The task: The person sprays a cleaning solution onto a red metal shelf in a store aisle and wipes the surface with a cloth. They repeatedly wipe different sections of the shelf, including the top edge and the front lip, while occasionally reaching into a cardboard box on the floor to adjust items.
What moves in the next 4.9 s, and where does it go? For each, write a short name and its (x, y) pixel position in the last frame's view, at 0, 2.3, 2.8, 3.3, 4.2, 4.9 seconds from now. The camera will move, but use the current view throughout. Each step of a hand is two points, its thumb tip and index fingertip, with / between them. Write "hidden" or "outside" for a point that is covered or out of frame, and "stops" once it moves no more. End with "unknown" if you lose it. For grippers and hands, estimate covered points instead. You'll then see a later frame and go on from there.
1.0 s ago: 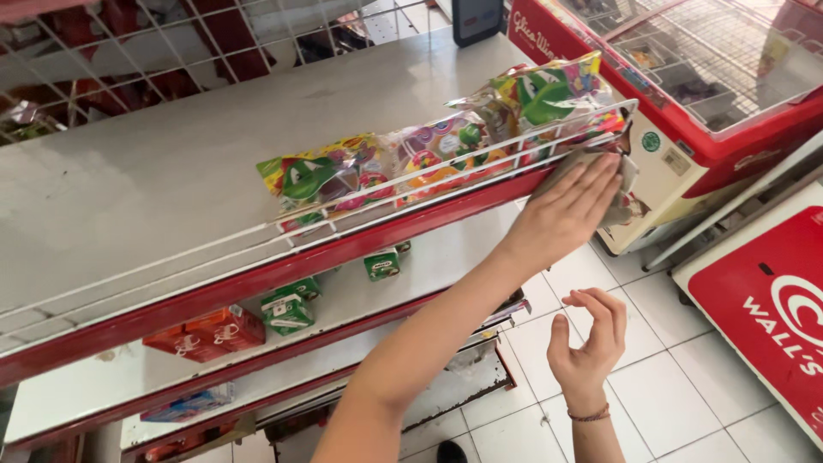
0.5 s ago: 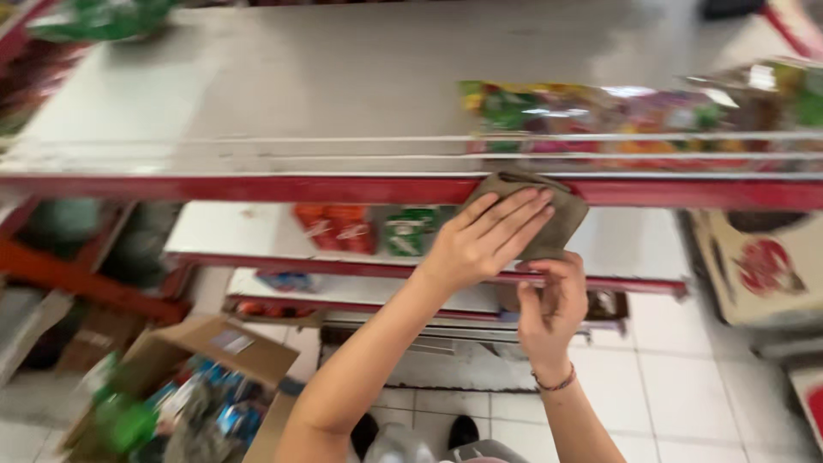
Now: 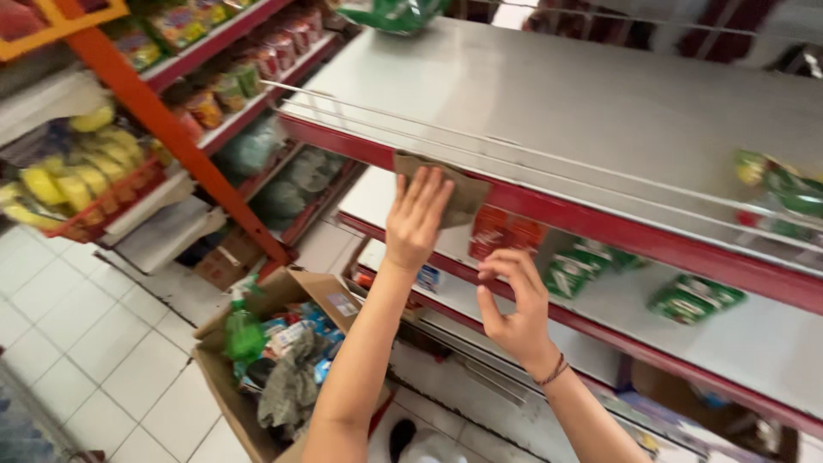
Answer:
olive-gray cleaning cloth: (438, 190) outside outside hidden outside outside
left hand: (436, 205)/(445, 177) outside outside unknown

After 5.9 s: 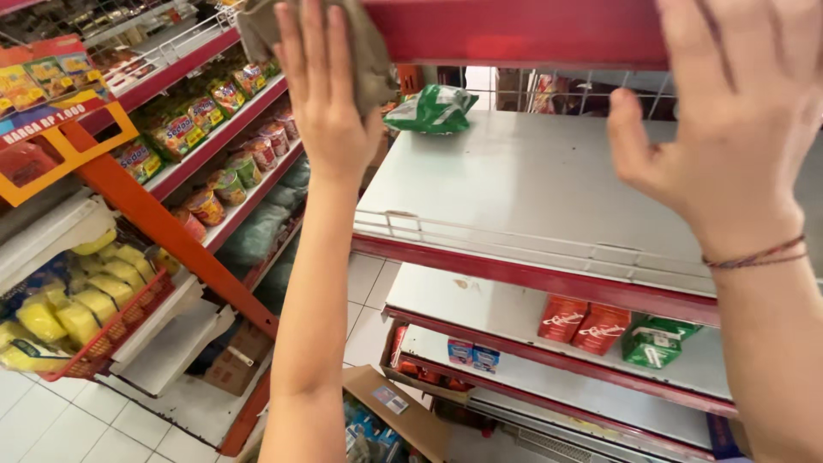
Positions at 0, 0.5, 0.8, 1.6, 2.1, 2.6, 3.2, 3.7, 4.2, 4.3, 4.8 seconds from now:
olive-gray cleaning cloth: (324, 45) (630, 62) (449, 49) (437, 50) (628, 37) outside hidden hidden hidden hidden hidden
left hand: (361, 83)/(334, 14) (602, 87)/(645, 19) (440, 60)/(446, 22) (427, 67)/(437, 22) (606, 91)/outside outside unknown
right hand: (661, 105)/(679, 25) (665, 75)/(675, 58) (663, 91)/(675, 79) (638, 99)/(662, 85) (696, 83)/(792, 12) outside unknown

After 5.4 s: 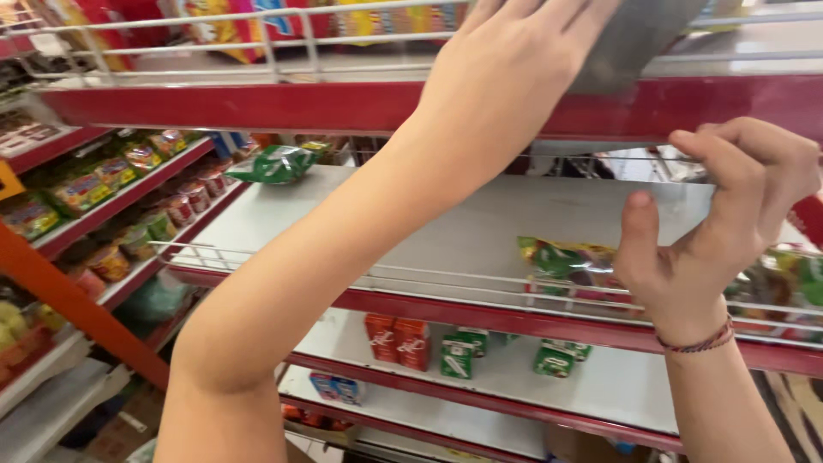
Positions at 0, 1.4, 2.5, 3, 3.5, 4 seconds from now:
olive-gray cleaning cloth: (624, 36) (57, 84) (193, 308) (306, 362) (302, 376) (367, 383)
left hand: (555, 54)/outside (36, 88)/outside (197, 335)/(189, 301) (316, 385)/(301, 350) (296, 386)/(313, 370) (362, 406)/(382, 390)
right hand: (638, 195)/(683, 144) (219, 129)/(205, 51) (285, 318)/(270, 298) (333, 407)/(326, 379) (358, 421)/(355, 393) (382, 433)/(384, 400)

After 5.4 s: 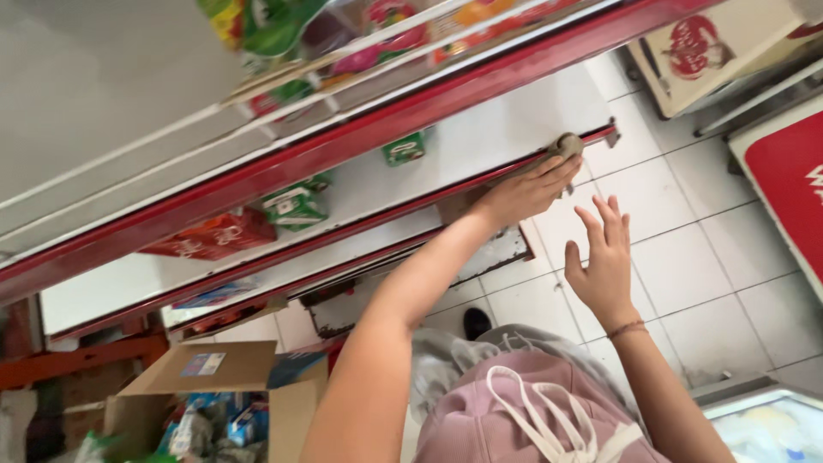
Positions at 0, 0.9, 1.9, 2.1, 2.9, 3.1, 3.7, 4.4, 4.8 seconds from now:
olive-gray cleaning cloth: (550, 159) (461, 198) (178, 320) (120, 343) (194, 323) (149, 335) (189, 324) (236, 295) (317, 255)
left hand: (545, 190)/(560, 166) (467, 216)/(487, 188) (197, 332)/(195, 304) (139, 358)/(142, 336) (192, 334)/(187, 305) (141, 344)/(132, 320) (187, 334)/(182, 312) (238, 310)/(220, 283) (331, 267)/(323, 245)
right hand: (573, 244)/(578, 209) (520, 239)/(512, 209) (256, 315)/(230, 301) (229, 315)/(201, 295) (263, 318)/(235, 296) (258, 317)/(230, 296) (256, 318)/(235, 299) (275, 320)/(263, 296) (391, 306)/(377, 285)

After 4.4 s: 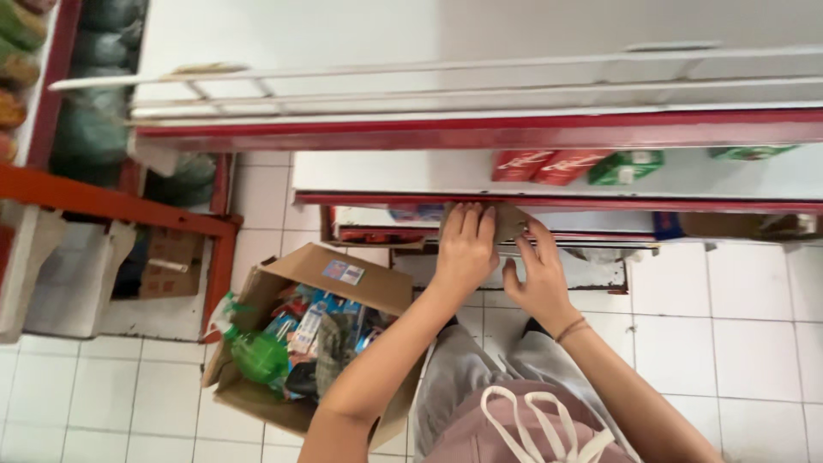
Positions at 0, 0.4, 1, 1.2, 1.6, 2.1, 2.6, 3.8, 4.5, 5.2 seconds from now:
olive-gray cleaning cloth: (495, 224) (590, 217) (787, 224) outside outside (717, 220) outside (433, 272) (245, 175) hidden
left hand: (485, 239)/(488, 207) (596, 234)/(607, 210) (816, 241)/outside outside outside (707, 233)/(757, 218) outside (425, 283)/(423, 237) unknown
right hand: (510, 262)/(515, 235) (633, 295)/(632, 269) (755, 316)/(759, 295) (794, 323)/(808, 303) (819, 336)/outside (808, 315)/(820, 291) (821, 330)/outside (646, 276)/(640, 265) outside unknown

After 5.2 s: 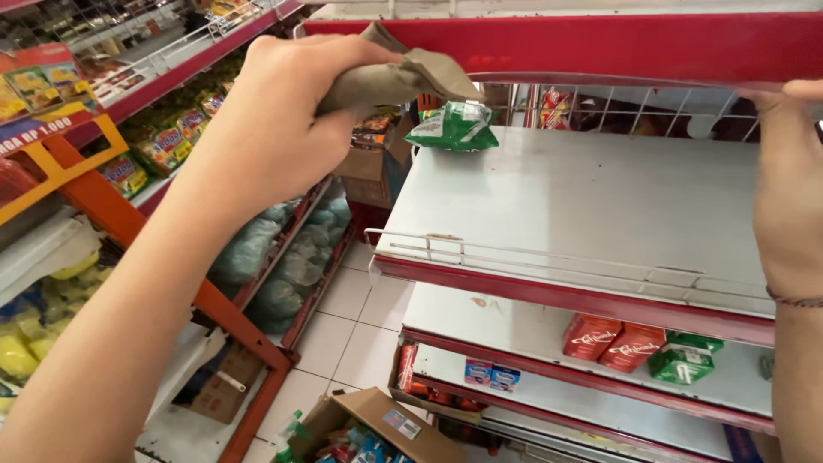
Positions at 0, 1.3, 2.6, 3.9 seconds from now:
olive-gray cleaning cloth: (396, 77) outside outside outside
right hand: (774, 97)/(757, 97) outside outside (413, 456)/(413, 446)

